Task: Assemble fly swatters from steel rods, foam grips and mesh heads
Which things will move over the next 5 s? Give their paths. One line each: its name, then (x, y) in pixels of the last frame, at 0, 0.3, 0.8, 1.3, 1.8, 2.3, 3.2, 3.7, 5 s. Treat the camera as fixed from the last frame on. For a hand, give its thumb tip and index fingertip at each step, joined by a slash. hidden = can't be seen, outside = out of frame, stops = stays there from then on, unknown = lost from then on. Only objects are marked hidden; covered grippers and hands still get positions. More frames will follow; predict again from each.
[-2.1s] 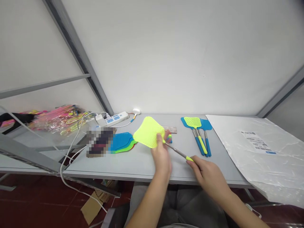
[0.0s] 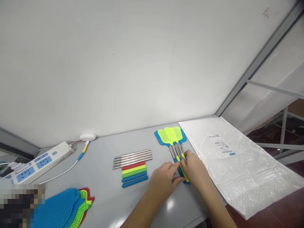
neon yellow fly swatter: (176, 149) (176, 149) (177, 150) (179, 150) (177, 149) (171, 145) (171, 143) stops
bunch of blue and yellow fly swatters: (175, 150) (175, 150) (175, 150) (175, 150) (176, 151) (170, 147) stops
blue foam grip: (135, 182) (135, 182) (135, 182) (135, 182) (135, 182) (135, 182) (135, 182) (135, 182) (143, 195)
left hand: (184, 180)/(182, 164) (184, 180)/(182, 165) (184, 177)/(182, 164) (192, 194)/(182, 158) (196, 185)/(186, 158) (185, 173)/(177, 153) (184, 170)/(176, 150) (173, 185)/(173, 170) (130, 211)/(131, 208)
right hand: (185, 158)/(184, 157) (185, 159)/(185, 156) (187, 159)/(186, 157) (195, 158)/(191, 158) (185, 157)/(184, 155) (177, 153)/(176, 151) (177, 149)/(177, 146) (168, 155)/(166, 153) (140, 144)/(141, 141)

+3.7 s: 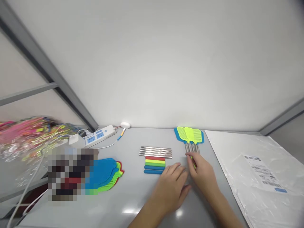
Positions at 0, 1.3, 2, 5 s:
blue foam grip: (153, 172) (159, 184) (167, 181) hidden
telescopic steel rod: hidden (166, 136) (212, 166) (176, 193)
left hand: (189, 187)/(191, 173) (147, 191)/(148, 190) (162, 190)/(165, 188) (171, 198)/(179, 195)
right hand: (189, 157)/(186, 155) (164, 140)/(165, 137) (211, 163)/(213, 163) (147, 196)/(148, 190)

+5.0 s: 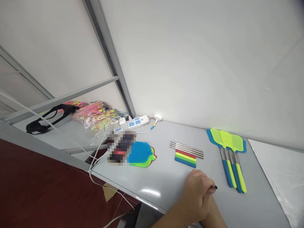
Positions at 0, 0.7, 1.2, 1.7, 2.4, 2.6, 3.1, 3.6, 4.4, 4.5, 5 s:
blue foam grip: hidden (199, 186) (200, 187) (200, 188) (220, 196) (222, 191) (208, 189) (205, 196) (204, 199) (204, 199) hidden
telescopic steel rod: (212, 187) (207, 184) (208, 185) (206, 187) (221, 178) (227, 173) (199, 175) (193, 184) (193, 190) (193, 190) (177, 190)
blue mesh swatter head: (140, 151) (140, 153) (145, 156) (147, 154) (188, 167) (189, 161) (168, 148) (163, 149) (161, 157) (161, 158) (150, 160)
left hand: (211, 188)/(217, 190) (144, 162)/(142, 150) (146, 169)/(151, 164) (150, 163)/(152, 154) (185, 181)/(205, 183) (185, 183)/(164, 162) (183, 157)/(188, 154) (176, 160)/(184, 156) (177, 172)/(189, 173) (178, 173)/(190, 175) (163, 173)/(172, 170)
right hand: (179, 180)/(179, 176) (193, 181)/(190, 182) (193, 184)/(191, 183) (194, 184)/(190, 183) (208, 186)/(206, 187) (210, 180)/(207, 180) (207, 190)/(200, 183) (203, 198)/(194, 188) (204, 205)/(195, 191) (204, 203)/(195, 194) (186, 200)/(187, 211)

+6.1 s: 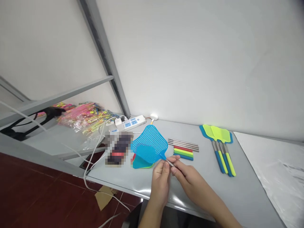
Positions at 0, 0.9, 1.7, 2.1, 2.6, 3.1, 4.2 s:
blue foam grip: hidden (213, 184) (290, 217) outside (289, 206) (280, 201) (263, 208)
telescopic steel rod: (171, 164) (185, 168) (188, 168) (197, 162) (182, 148) (180, 151) (194, 170)
blue mesh swatter head: (150, 144) (138, 140) (110, 130) (128, 121) (118, 103) (109, 111) (132, 134)
left hand: (165, 162)/(173, 160) (161, 156)/(167, 155) (134, 139)/(142, 145) (190, 150)/(197, 150) (168, 136)/(176, 147) (163, 138)/(174, 146) (124, 135)/(131, 129)
right hand: (173, 168)/(164, 164) (208, 184)/(215, 194) (240, 195)/(241, 201) (252, 192)/(246, 189) (262, 196)/(265, 202) (270, 198)/(266, 194) (256, 206)/(253, 205)

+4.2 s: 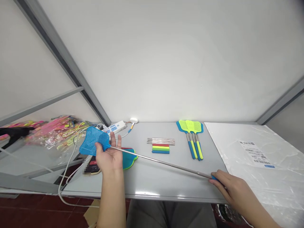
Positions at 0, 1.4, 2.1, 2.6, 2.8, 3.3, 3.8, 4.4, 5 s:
blue foam grip: (219, 181) (200, 150) (197, 142) (197, 146) (197, 147) (197, 151) stops
telescopic steel rod: (161, 162) (192, 137) stops
blue mesh swatter head: (95, 141) (180, 123) (189, 124) (190, 125) stops
left hand: (95, 143)/(102, 136) (183, 143)/(186, 142) (188, 155)/(193, 158) (187, 155)/(191, 157) (187, 155)/(191, 157) (187, 155)/(191, 158) (188, 157)/(191, 159) (192, 160)/(194, 152) (177, 162)/(181, 160)
right hand: (213, 181)/(212, 181) (196, 149)/(195, 147) (197, 139)/(196, 138) (196, 142)/(195, 141) (196, 142)/(196, 140) (204, 154)/(203, 152) (203, 158)/(200, 151) (203, 157)/(201, 151) (199, 161)/(201, 153)

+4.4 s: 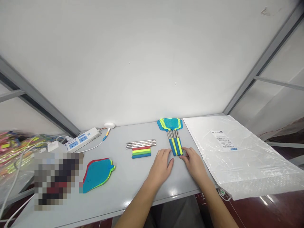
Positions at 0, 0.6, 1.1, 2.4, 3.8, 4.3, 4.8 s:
blue foam grip: (142, 156) (142, 156) (145, 160) (146, 177) hidden hidden hidden
telescopic steel rod: hidden hidden (137, 146) (148, 159) (146, 165) stops
left hand: (172, 159)/(174, 151) (158, 166)/(162, 163) (140, 172)/(142, 162) (146, 177)/(142, 188) (138, 169)/(145, 172) (139, 168)/(145, 173) (138, 169)/(145, 174)
right hand: (183, 154)/(181, 149) (179, 159)/(181, 150) (139, 143)/(139, 143) (142, 154)/(140, 157) (138, 171)/(137, 177) (137, 172)/(138, 177) (135, 171)/(133, 176)

